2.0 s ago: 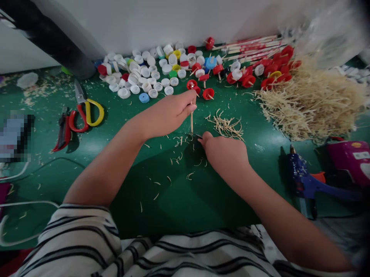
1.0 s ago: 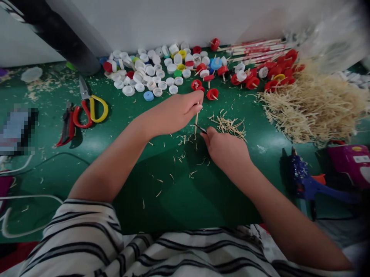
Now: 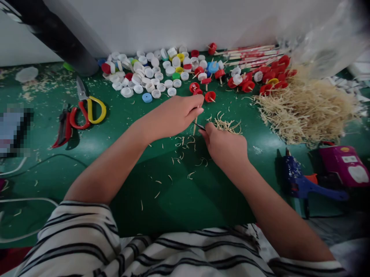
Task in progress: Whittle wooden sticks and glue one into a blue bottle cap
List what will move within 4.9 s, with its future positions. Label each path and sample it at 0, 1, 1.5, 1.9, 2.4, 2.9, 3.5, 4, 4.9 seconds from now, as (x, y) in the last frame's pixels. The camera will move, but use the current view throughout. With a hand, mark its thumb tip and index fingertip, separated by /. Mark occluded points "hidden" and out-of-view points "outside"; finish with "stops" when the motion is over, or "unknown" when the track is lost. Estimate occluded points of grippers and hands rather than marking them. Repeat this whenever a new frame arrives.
black craft knife: (202, 129) (203, 126) (201, 133) (201, 139) (200, 139) (203, 141) (206, 138) (205, 128) (204, 139)
right hand: (203, 130)/(208, 134) (202, 128)/(209, 133) (201, 135)/(206, 138) (202, 140)/(207, 143) (205, 142)/(208, 144) (209, 144)/(211, 147) (207, 139)/(212, 145) (205, 130)/(211, 134) (206, 141)/(210, 144)

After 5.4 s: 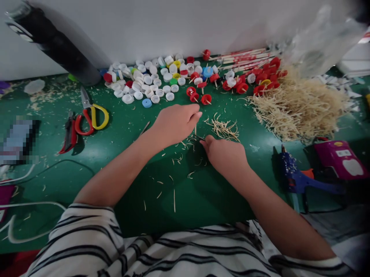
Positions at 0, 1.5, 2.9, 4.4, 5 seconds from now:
thin wooden stick: (196, 128) (194, 125) (193, 125) (190, 123) (191, 128)
black craft knife: (202, 139) (203, 139) (202, 140) (195, 134) (194, 134)
left hand: (197, 115)/(189, 123) (195, 113)/(189, 122) (192, 111)/(186, 120) (189, 119)/(185, 125) (193, 118)/(181, 125)
right hand: (204, 141)/(209, 145) (203, 141)/(209, 145) (204, 141)/(209, 145) (196, 133)/(200, 138) (195, 135)/(199, 138)

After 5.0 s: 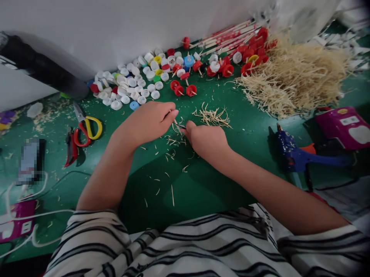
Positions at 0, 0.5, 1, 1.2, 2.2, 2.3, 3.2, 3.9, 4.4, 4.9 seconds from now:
thin wooden stick: (176, 123) (176, 126) (175, 125) (174, 125) (173, 123) (174, 123) (177, 125) (177, 126) (173, 122) (177, 133)
black craft knife: (184, 129) (187, 137) (184, 126) (187, 133) (185, 125) (184, 124) (187, 133) (189, 127) (190, 129) (192, 134)
right hand: (184, 129)/(191, 132) (190, 140)/(195, 141) (183, 127)/(193, 130) (186, 132)/(194, 134) (181, 126)/(191, 129) (181, 125)/(190, 128) (186, 133)/(195, 136) (186, 129)/(198, 132) (188, 131)/(197, 132) (192, 137)/(201, 135)

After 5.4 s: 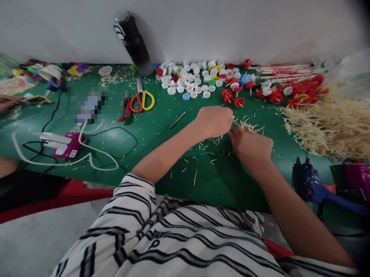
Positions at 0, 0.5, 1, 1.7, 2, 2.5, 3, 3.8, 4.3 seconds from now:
black craft knife: (232, 132) (231, 131) (231, 131) (226, 127) (224, 133) (226, 128) (227, 130) (224, 133) (224, 135)
left hand: (230, 116)/(224, 127) (230, 114)/(224, 124) (231, 113)/(223, 123) (227, 115)/(220, 122) (229, 115)/(220, 124) (227, 111)/(220, 121) (230, 111)/(223, 122) (223, 108)/(214, 114) (221, 108)/(212, 113)
right hand: (230, 132)/(235, 136) (230, 130)/(234, 134) (229, 130)/(234, 135) (225, 130)/(231, 134) (224, 133)/(230, 138) (224, 130)/(230, 134) (225, 132)/(231, 136) (225, 134)/(228, 137) (226, 138)/(229, 142)

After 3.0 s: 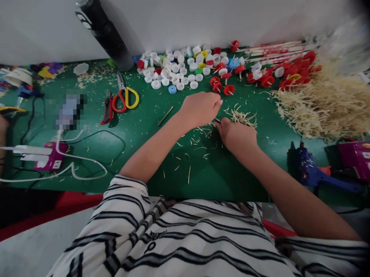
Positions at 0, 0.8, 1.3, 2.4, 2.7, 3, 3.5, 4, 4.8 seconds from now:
left hand: (219, 101)/(213, 113) (211, 98)/(202, 106) (209, 98)/(200, 104) (214, 100)/(204, 108) (212, 100)/(205, 110) (212, 101)/(206, 111) (210, 100)/(204, 109) stops
right hand: (217, 124)/(224, 127) (217, 126)/(221, 128) (218, 130)/(223, 134) (217, 127)/(222, 131) (219, 124)/(220, 123) (222, 121)/(216, 116) (219, 128)/(213, 122) (222, 123)/(216, 119) (222, 127)/(217, 123)

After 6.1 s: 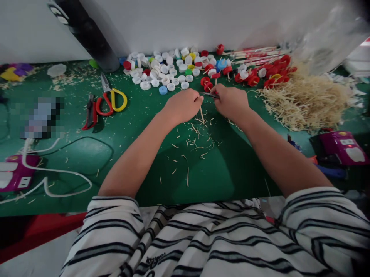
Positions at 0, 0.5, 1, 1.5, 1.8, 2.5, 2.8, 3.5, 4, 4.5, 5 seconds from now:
thin wooden stick: (201, 112) (203, 113) (204, 113) (201, 106) (200, 106) (208, 109) (206, 99) (195, 90) (190, 86) (188, 84) (150, 53)
black craft knife: (212, 95) (234, 109) (239, 98) (249, 100) (225, 106) (221, 121) (222, 118) (230, 110) (177, 184) (212, 140) (171, 153)
left hand: (202, 97)/(193, 105) (204, 98)/(195, 106) (205, 100)/(197, 107) (202, 93)/(192, 101) (201, 92)/(188, 103) (208, 97)/(195, 109) (209, 83)/(194, 99) (195, 74)/(182, 92) (188, 66)/(178, 88) (186, 62)/(175, 86) (142, 31)/(144, 68)
right hand: (216, 99)/(212, 95) (227, 112)/(227, 109) (239, 104)/(237, 101) (247, 109)/(246, 102) (228, 115)/(224, 105) (207, 121)/(213, 123) (214, 121)/(213, 122) (232, 114)/(228, 108) (183, 186)/(181, 187) (212, 144)/(208, 143) (176, 158)/(173, 157)

